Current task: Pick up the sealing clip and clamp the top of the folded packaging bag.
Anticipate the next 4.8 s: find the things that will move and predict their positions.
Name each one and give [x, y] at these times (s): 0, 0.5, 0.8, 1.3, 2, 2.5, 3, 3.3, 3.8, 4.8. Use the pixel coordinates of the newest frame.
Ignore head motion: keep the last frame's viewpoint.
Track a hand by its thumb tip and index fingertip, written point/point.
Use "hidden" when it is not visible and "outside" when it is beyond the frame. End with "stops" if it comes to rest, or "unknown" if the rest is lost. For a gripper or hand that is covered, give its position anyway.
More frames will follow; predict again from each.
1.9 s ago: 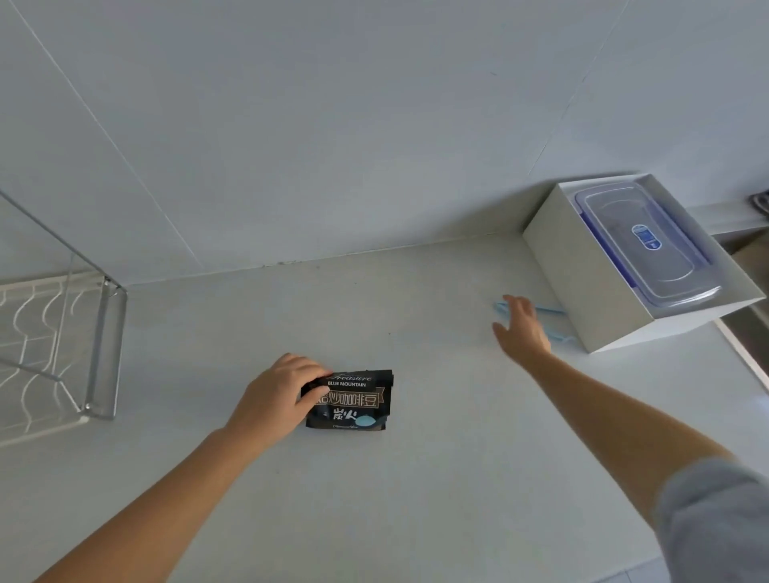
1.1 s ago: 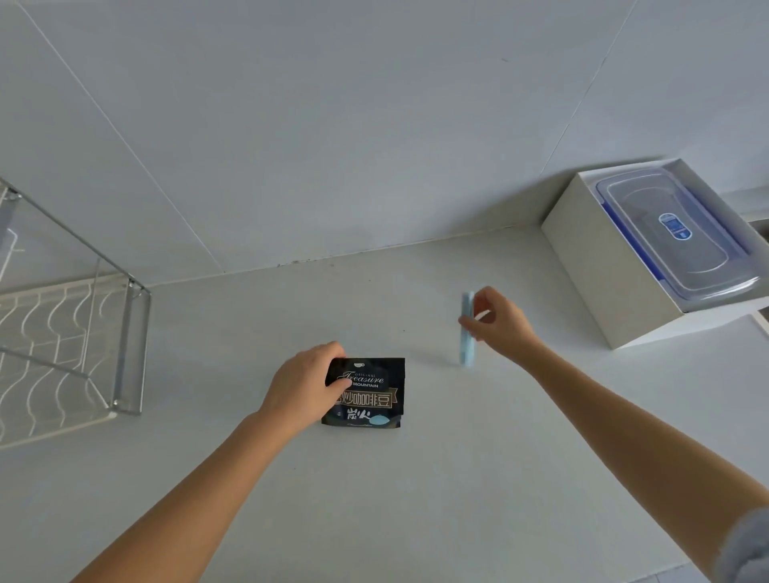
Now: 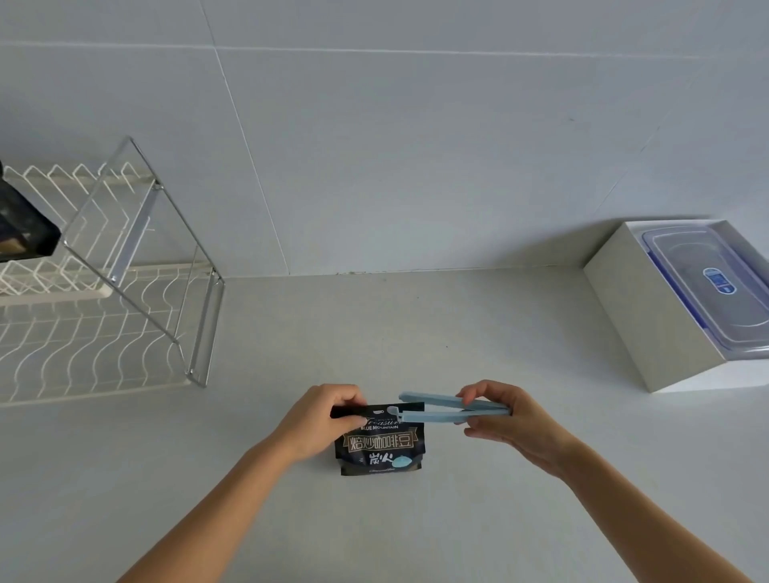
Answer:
small black coffee bag: [380, 440] [379, 446] [378, 447] [376, 446] [369, 451] [366, 453] [364, 453] [364, 451] [368, 445] [372, 441]
light blue sealing clip: [454, 409] [398, 416] [383, 418] [373, 416] [368, 420] [365, 423] [368, 417] [370, 416] [362, 421] [364, 425]
left hand: [363, 421]/[367, 420] [351, 431]/[355, 421] [341, 432]/[348, 410] [344, 427]/[346, 413] [336, 427]/[336, 408] [325, 423]/[317, 423] [324, 416]/[317, 423] [325, 412]/[322, 417] [338, 419]/[337, 402] [338, 426]/[338, 416]
right hand: [465, 427]/[463, 410] [419, 425]/[414, 405] [407, 423]/[402, 405] [397, 420]/[397, 403] [339, 418]/[340, 411] [340, 425]/[319, 409] [332, 421]/[334, 419] [332, 415]/[338, 419] [351, 417]/[346, 403] [374, 433]/[365, 398]

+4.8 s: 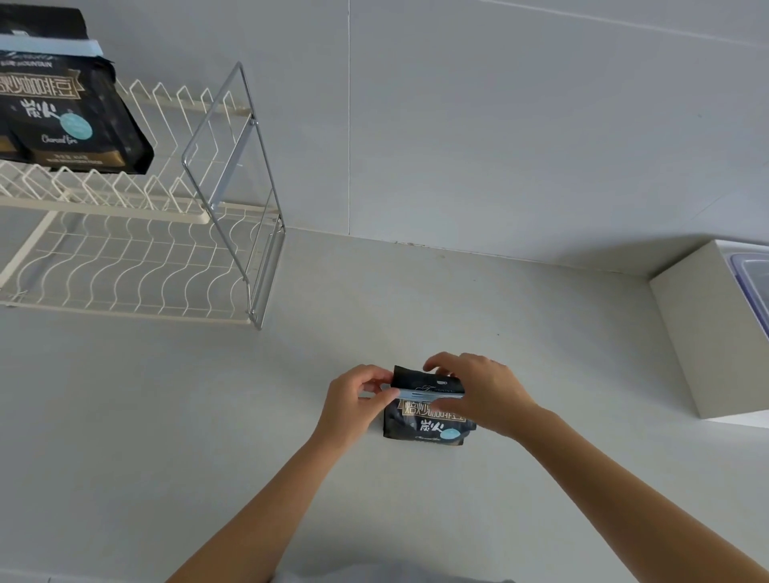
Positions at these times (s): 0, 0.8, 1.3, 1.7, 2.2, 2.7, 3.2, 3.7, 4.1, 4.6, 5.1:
light blue sealing clip: [427, 394] [422, 388] [428, 389] [428, 388] [428, 388] [430, 391] [431, 390] [429, 380] [430, 389] [420, 399] [408, 389]
left hand: [394, 390]/[396, 380] [388, 389]/[389, 380] [388, 391]/[390, 388] [392, 380]/[391, 384] [391, 376]/[391, 376] [395, 376]/[396, 379] [397, 375]/[395, 384] [399, 372]/[394, 375] [405, 370]/[407, 368] [396, 389]/[394, 394] [402, 384]/[394, 382]
right hand: [431, 404]/[425, 368] [400, 394]/[402, 379] [396, 393]/[396, 385] [398, 386]/[395, 381] [401, 385]/[400, 378] [402, 390]/[405, 384] [401, 392]/[394, 369] [400, 377]/[397, 372] [399, 373]/[404, 374] [399, 385]/[403, 387] [392, 385]/[390, 375]

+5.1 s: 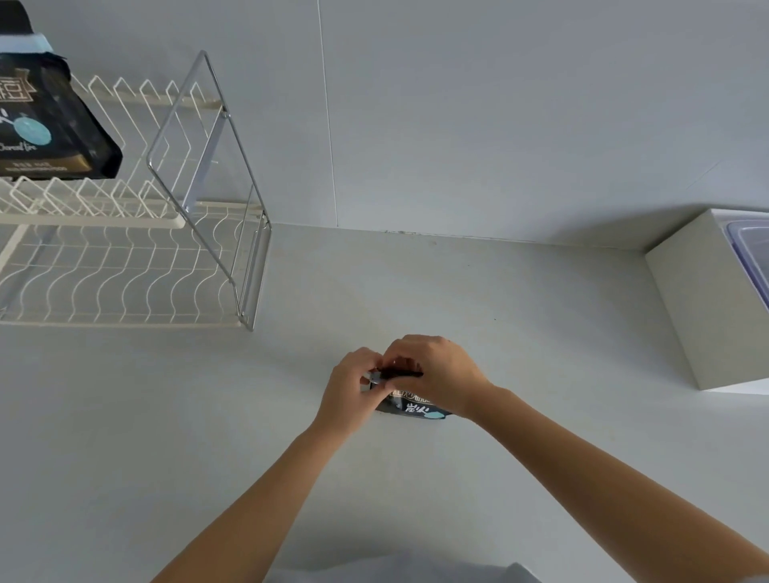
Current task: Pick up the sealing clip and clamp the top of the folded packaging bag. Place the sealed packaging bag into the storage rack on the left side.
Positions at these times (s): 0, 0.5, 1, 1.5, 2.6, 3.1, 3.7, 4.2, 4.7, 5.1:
small black coffee bag: [412, 398] [400, 387] [408, 385] [406, 387] [390, 422] [405, 404] [404, 404] [407, 398] [387, 380] [211, 240]
light blue sealing clip: [406, 383] [396, 374] [407, 363] hidden [396, 410] [400, 385] [398, 391] [405, 384] [385, 350] [193, 197]
left hand: [400, 378]/[391, 377] [370, 365]/[365, 364] [446, 360]/[435, 352] [434, 361]/[422, 363] [426, 387]/[402, 392] [382, 381]/[392, 373] [382, 384]/[376, 383] [388, 406]/[368, 360] [367, 390]/[352, 374] [160, 262]/[154, 240]
right hand: [389, 381]/[387, 371] [384, 345]/[376, 347] [447, 361]/[438, 352] [436, 366]/[432, 359] [420, 398]/[424, 395] [391, 385]/[395, 368] [394, 376]/[400, 377] [425, 426]/[434, 380] [410, 385]/[413, 366] [244, 252]/[264, 216]

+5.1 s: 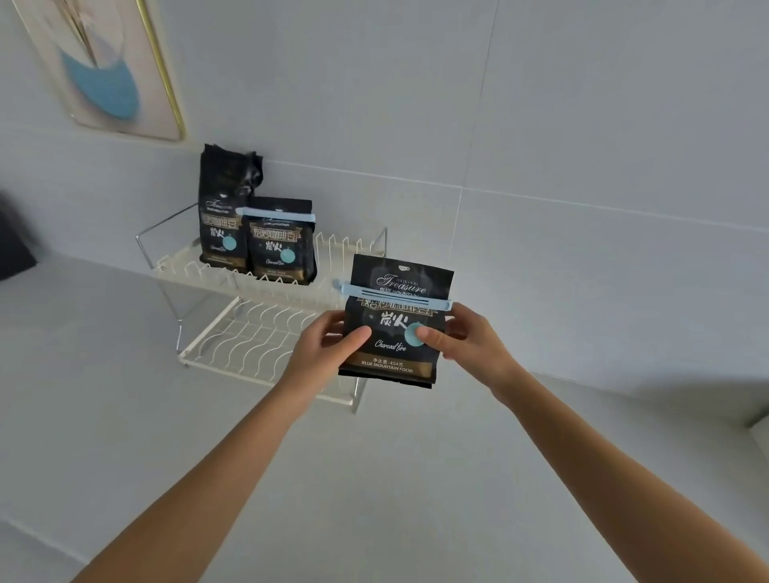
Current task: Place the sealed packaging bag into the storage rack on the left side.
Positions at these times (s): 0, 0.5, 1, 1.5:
small black coffee bag: [394, 321] [320, 222] [340, 248] [341, 256]
light blue sealing clip: [393, 297] [317, 210] [339, 237] [342, 244]
left hand: [370, 327]/[360, 317] [301, 239]/[299, 221] [322, 257]/[317, 248] [314, 243]/[305, 243]
right hand: [415, 329]/[421, 314] [334, 237]/[351, 204] [352, 243]/[372, 230] [353, 252]/[374, 239]

